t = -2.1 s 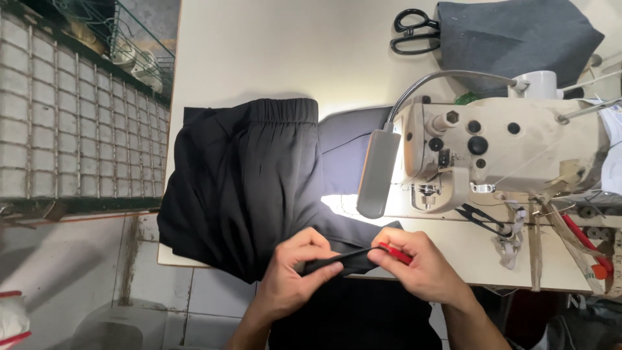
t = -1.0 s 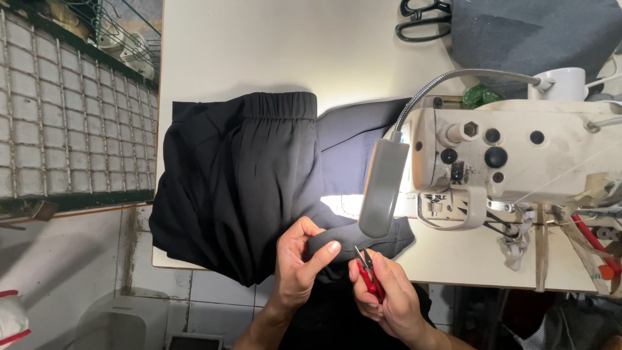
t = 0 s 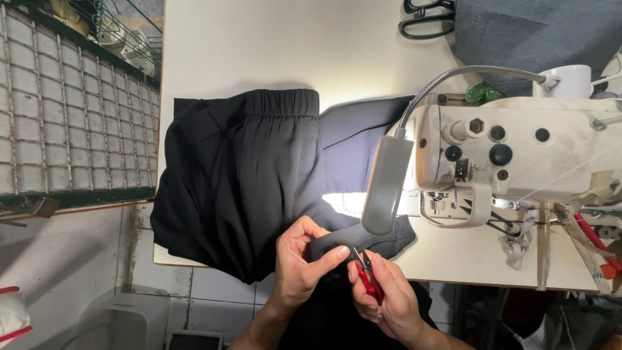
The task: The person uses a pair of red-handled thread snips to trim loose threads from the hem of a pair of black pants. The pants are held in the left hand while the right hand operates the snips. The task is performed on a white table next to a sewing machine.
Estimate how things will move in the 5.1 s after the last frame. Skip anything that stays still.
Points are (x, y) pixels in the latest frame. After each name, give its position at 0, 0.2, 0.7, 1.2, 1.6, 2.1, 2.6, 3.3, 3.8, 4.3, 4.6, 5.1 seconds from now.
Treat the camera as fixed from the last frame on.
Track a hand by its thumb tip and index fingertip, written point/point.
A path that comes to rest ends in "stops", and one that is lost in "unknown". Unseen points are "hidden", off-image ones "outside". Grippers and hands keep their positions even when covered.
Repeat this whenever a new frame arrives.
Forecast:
red-handled thread snips: (367, 275) (367, 276) (371, 273) (370, 281) (372, 280) (369, 278) (394, 237) (375, 283) (369, 274) (375, 271) (371, 276) (369, 276)
left hand: (345, 249)/(323, 250) (346, 250)/(324, 250) (344, 251)/(324, 251) (350, 257)/(329, 255) (353, 256)/(332, 255) (353, 253)/(334, 255) (350, 256)/(345, 251) (346, 250)/(327, 263) (347, 250)/(331, 265) (347, 246)/(318, 261) (345, 243)/(310, 256) (346, 244)/(311, 259)
right hand: (375, 254)/(351, 280) (376, 254)/(352, 280) (376, 252)/(356, 279) (377, 258)/(353, 286) (378, 259)/(355, 284) (375, 260)/(358, 284) (371, 236)/(366, 242) (383, 260)/(359, 286) (377, 251)/(352, 282) (378, 248)/(364, 278) (376, 255)/(357, 285) (374, 254)/(355, 281)

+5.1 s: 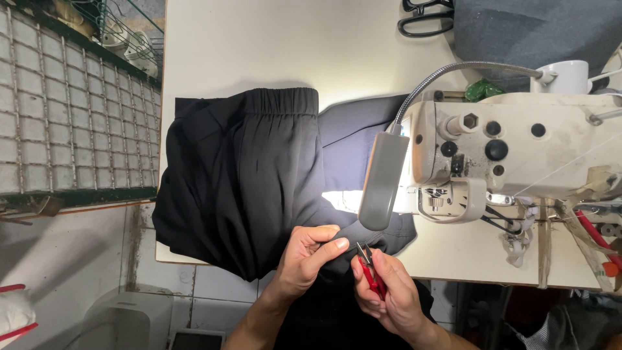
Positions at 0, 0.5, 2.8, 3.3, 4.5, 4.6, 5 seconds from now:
red-handled thread snips: (370, 271) (371, 271) (405, 253) (404, 288) (369, 274) stops
black pants: (269, 182) (270, 181) hidden (280, 193) (272, 185) stops
left hand: (346, 239)/(312, 254) (347, 240)/(311, 254) (425, 261)/(410, 262) (347, 244)/(319, 258) (346, 245)/(319, 260) (346, 245)/(322, 263) (350, 248)/(328, 265)
right hand: (375, 250)/(356, 277) (375, 251)/(357, 277) (391, 256)/(379, 238) (414, 266)/(385, 285) (378, 253)/(354, 278) (378, 255)/(353, 278) (380, 258)/(354, 278)

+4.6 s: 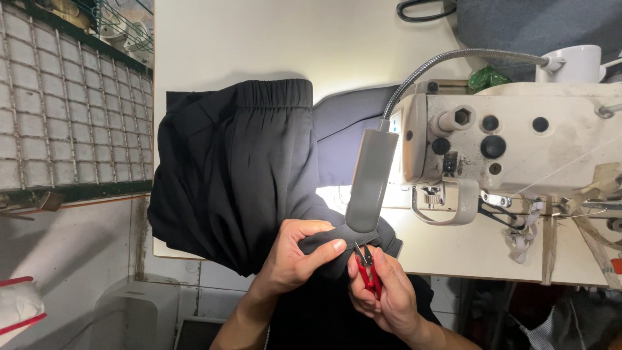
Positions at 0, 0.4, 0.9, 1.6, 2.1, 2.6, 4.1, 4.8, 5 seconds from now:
red-handled thread snips: (367, 269) (368, 270) (370, 277) (371, 275) (371, 273) (371, 278) (405, 229) (370, 273) (368, 273)
left hand: (343, 241)/(317, 259) (347, 244)/(324, 261) (343, 247)/(318, 260) (347, 248)/(319, 262) (349, 248)/(320, 261) (340, 238)/(307, 253) (348, 255)/(302, 253) (347, 248)/(317, 258) (346, 249)/(318, 260)
right hand: (377, 250)/(352, 274) (380, 253)/(353, 274) (377, 256)/(354, 281) (380, 253)/(354, 278) (381, 255)/(355, 276) (379, 256)/(353, 283) (380, 228)/(400, 240) (378, 253)/(355, 279) (378, 253)/(353, 280)

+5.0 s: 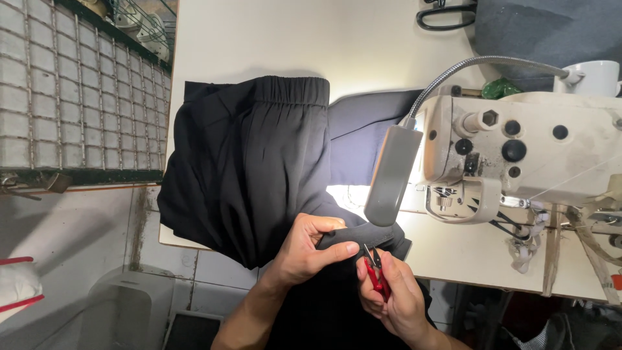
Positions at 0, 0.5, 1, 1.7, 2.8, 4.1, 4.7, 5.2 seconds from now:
red-handled thread snips: (375, 271) (376, 271) (380, 271) (374, 271) (410, 233) (379, 270) stops
left hand: (357, 245)/(328, 254) (357, 246)/(327, 254) (355, 235)/(323, 250) (356, 241)/(321, 254) (361, 250)/(337, 256) (358, 247)/(350, 259) (352, 235)/(319, 251) (354, 238)/(320, 254)
right hand: (386, 252)/(359, 277) (386, 253)/(361, 275) (390, 250)/(364, 275) (384, 254)/(358, 275) (386, 232)/(415, 246) (391, 250)/(362, 274) (388, 253)/(364, 276) (384, 254)/(361, 275)

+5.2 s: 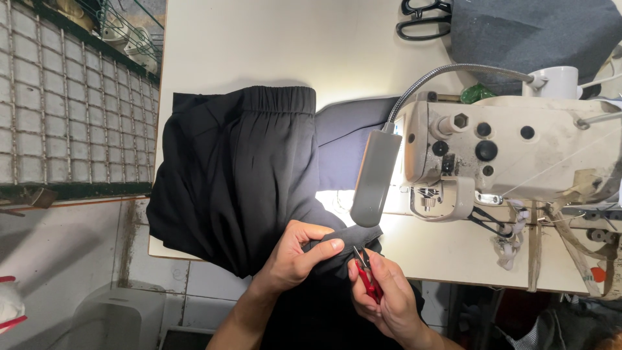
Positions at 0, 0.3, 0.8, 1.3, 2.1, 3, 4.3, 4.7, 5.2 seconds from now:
red-handled thread snips: (367, 273) (367, 274) (370, 278) (365, 278) (367, 276) (398, 235) (370, 276) stops
right hand: (373, 255)/(352, 278) (375, 254)/(352, 277) (377, 256)/(355, 281) (370, 259)/(350, 281) (372, 256)/(351, 279) (378, 230)/(397, 245) (372, 255)/(358, 280) (375, 257)/(354, 281) (370, 257)/(354, 280)

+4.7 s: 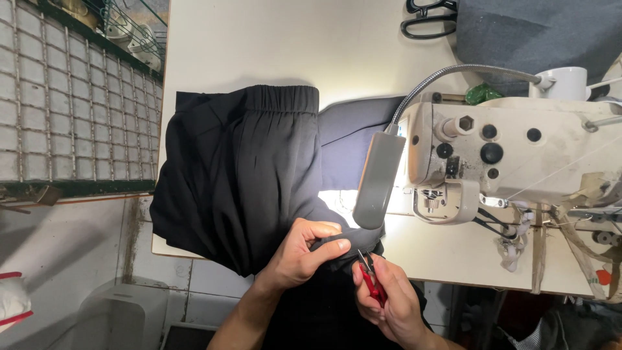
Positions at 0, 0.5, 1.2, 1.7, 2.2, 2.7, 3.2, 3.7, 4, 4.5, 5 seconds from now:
red-handled thread snips: (371, 278) (369, 277) (402, 231) (382, 280) (373, 278) (375, 278) (375, 279) (376, 281) (372, 278) (369, 276) (407, 246)
left hand: (348, 241)/(313, 251) (349, 244)/(312, 252) (348, 258)/(306, 249) (350, 254)/(312, 254) (351, 254)/(315, 259) (354, 257)/(327, 267) (354, 255)/(320, 263) (350, 247)/(313, 254) (351, 249)/(317, 258) (353, 251)/(320, 262) (354, 260)/(316, 265)
right hand: (377, 258)/(356, 282) (372, 258)/(356, 281) (383, 231)/(400, 245) (389, 261)/(367, 283) (381, 259)/(356, 283) (384, 257)/(358, 282) (384, 257)/(358, 284) (382, 258)/(361, 286) (380, 258)/(358, 284) (373, 257)/(356, 281) (383, 248)/(394, 260)

